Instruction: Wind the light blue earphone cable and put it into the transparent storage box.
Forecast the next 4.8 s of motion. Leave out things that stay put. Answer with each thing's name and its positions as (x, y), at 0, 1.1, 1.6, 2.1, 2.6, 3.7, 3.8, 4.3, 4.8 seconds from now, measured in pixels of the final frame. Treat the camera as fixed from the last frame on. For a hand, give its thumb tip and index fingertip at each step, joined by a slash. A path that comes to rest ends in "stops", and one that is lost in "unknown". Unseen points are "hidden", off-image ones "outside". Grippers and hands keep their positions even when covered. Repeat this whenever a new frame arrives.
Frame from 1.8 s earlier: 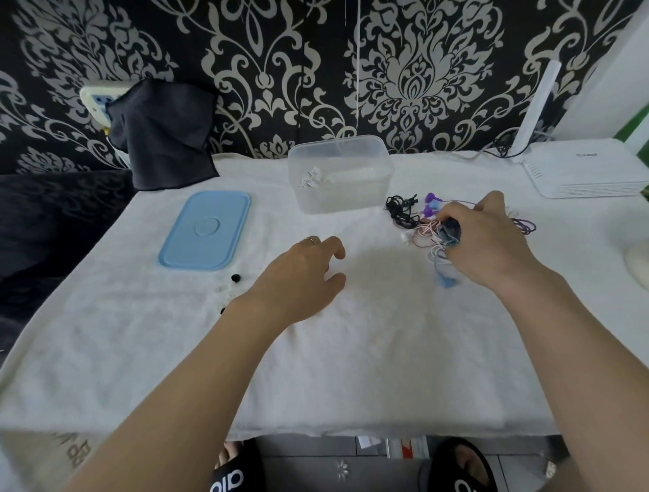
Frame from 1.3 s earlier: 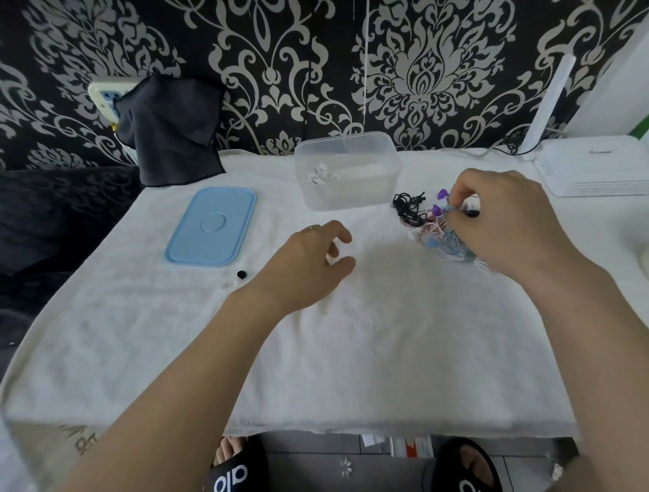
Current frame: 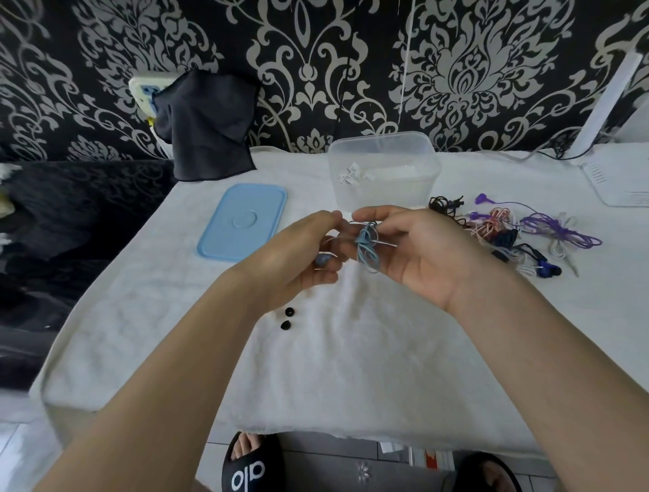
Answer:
light blue earphones: (366, 246) (360, 273) (361, 278) (365, 279) (382, 274) (363, 248) (365, 248) (381, 259) (384, 259)
clear silicone ear tip: hidden hidden hidden (311, 254) (325, 252) (325, 239) (324, 238) (330, 220) (328, 222)
left hand: (340, 219)/(354, 238) (305, 233)/(316, 250) (310, 280)/(314, 277) (311, 257)/(309, 254) (321, 260)/(324, 256) (316, 243)/(329, 238) (314, 243)/(329, 236) (324, 221)/(333, 219) (319, 225)/(326, 220)
right hand: (375, 235)/(353, 219) (332, 248)/(329, 255) (362, 268)/(338, 270) (360, 269)/(338, 273) (339, 237)/(346, 240) (342, 235)/(340, 234) (340, 233)/(340, 233) (341, 225)/(336, 229) (338, 226)/(331, 224)

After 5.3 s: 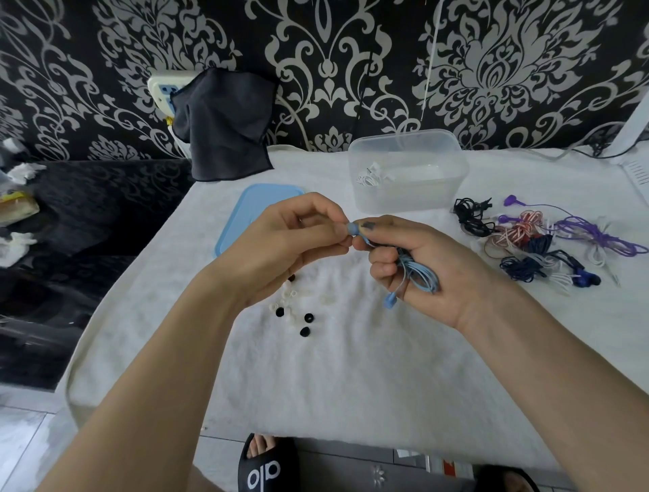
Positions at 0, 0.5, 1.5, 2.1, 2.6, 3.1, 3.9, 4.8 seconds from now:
light blue earphones: (412, 268) (409, 272) (424, 275) (419, 282) (418, 282) (416, 287) (404, 262) (380, 291)
clear silicone ear tip: (349, 229) (348, 230) (363, 219) (355, 226) (354, 228) (353, 230) hidden hidden
left hand: (343, 233)/(344, 231) (345, 236)/(342, 229) (354, 225)/(357, 226) (356, 235)/(350, 232) (358, 226)/(350, 232) (358, 235)/(347, 233) (375, 304)/(378, 294) (339, 237)/(330, 253)
right hand: (359, 231)/(353, 230) (357, 229)/(352, 231) (373, 224)/(366, 226) (365, 229)/(360, 232) (366, 227)/(359, 224) (359, 232)/(352, 234) (369, 217)/(365, 207) (347, 246)/(340, 254)

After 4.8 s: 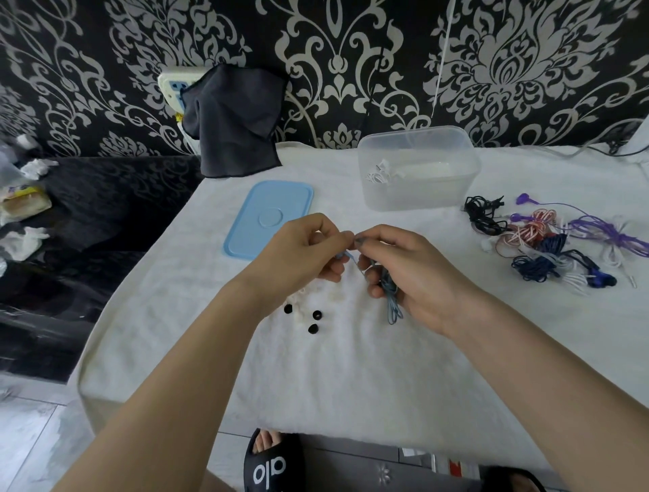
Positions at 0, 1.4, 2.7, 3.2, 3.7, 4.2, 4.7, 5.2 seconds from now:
light blue earphones: (389, 289) (398, 289) (399, 279) (400, 279) (404, 282) (399, 278) (397, 280) (393, 285)
clear silicone ear tip: (336, 295) (335, 297) (352, 234) (352, 233) (352, 235) (351, 238) (351, 235) (355, 230)
left hand: (348, 234)/(340, 251) (327, 301)/(334, 301) (348, 244)/(341, 234) (351, 236)/(347, 230) (346, 241)/(345, 233) (344, 243)/(343, 238) (344, 241)/(343, 236) (344, 231)/(343, 232)
right hand: (357, 244)/(349, 251) (366, 252)/(361, 252) (367, 235)/(367, 234) (368, 236)/(364, 236) (363, 240)/(359, 241) (363, 241)/(361, 242) (359, 238)/(355, 240) (362, 232)/(346, 230)

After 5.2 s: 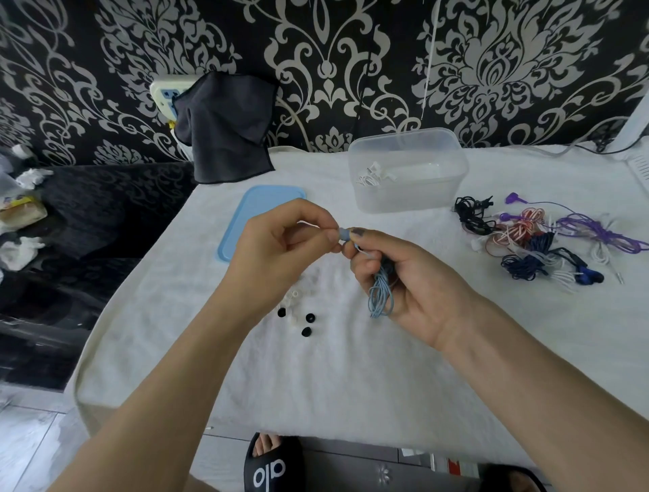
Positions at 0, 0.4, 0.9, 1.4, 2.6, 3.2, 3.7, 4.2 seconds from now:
light blue earphones: (381, 287) (385, 284) (385, 284) (383, 287) (393, 305) (386, 291) (382, 269) (393, 265)
clear silicone ear tip: (342, 234) (349, 228) (347, 227) (352, 227) (342, 238) (348, 229) (339, 217) hidden
left hand: (333, 235)/(332, 236) (339, 233)/(340, 228) (343, 233)/(342, 225) (340, 226)/(344, 228) (340, 244)/(336, 242) (342, 232)/(342, 225) (331, 221)/(337, 218) (366, 224)/(369, 222)
right hand: (350, 236)/(335, 234) (359, 227)/(346, 227) (358, 225)/(344, 226) (355, 230)/(355, 231) (357, 235)/(352, 238) (351, 230)/(350, 235) (366, 232)/(346, 230) (373, 229)/(368, 227)

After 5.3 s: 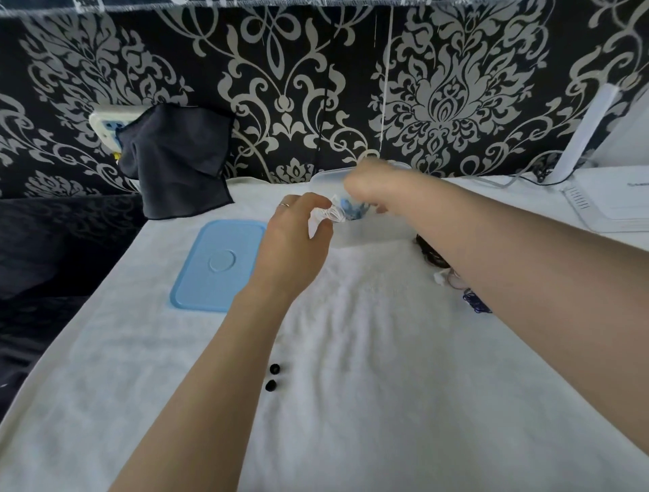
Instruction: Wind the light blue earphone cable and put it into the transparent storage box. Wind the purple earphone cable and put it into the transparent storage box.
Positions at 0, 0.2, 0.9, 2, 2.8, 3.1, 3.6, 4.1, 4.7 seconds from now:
purple earphones: (549, 273) (549, 273) (549, 273) (563, 307) (408, 377) (346, 390) (335, 411) (352, 423) (336, 373)
left hand: (324, 220)/(330, 203) (336, 225)/(339, 198) (379, 304)/(382, 267) (378, 309)/(379, 271) (356, 291)/(364, 268) (339, 371)/(349, 316) (316, 364)/(321, 347) (304, 328)/(308, 347) (282, 311)/(285, 321)
right hand: (355, 185)/(351, 186) (412, 158)/(402, 160) (503, 252)/(502, 232) (539, 264)/(534, 243) (375, 279)/(350, 281) (327, 308)/(312, 316) (330, 343)/(314, 327) (321, 345)/(323, 350) (302, 322)/(288, 317)

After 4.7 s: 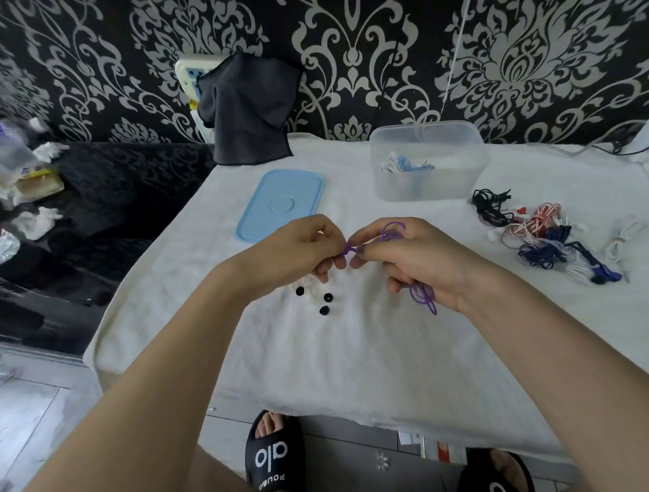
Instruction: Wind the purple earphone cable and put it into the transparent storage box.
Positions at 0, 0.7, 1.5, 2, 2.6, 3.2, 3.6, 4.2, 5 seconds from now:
purple earphones: (409, 269) (411, 257) (412, 254) (414, 246) (402, 238) (412, 245) (418, 244) (417, 249) (407, 258)
clear silicone ear tip: hidden hidden hidden (343, 228) (349, 223) (352, 214) stops
left hand: (342, 244)/(343, 254) (312, 222)/(329, 230) (326, 270)/(326, 269) (340, 238)/(340, 228) (335, 237)/(344, 220) (345, 218)/(353, 213) (348, 222)/(352, 214) (346, 215)/(345, 211) (348, 220)/(347, 219)
right hand: (361, 253)/(348, 248) (365, 234)/(357, 232) (367, 234)/(363, 236) (368, 221)/(361, 220) (358, 216)/(357, 218) (367, 212)/(365, 217) (359, 217)/(363, 219) (367, 215)/(362, 214) (363, 216)/(355, 217)

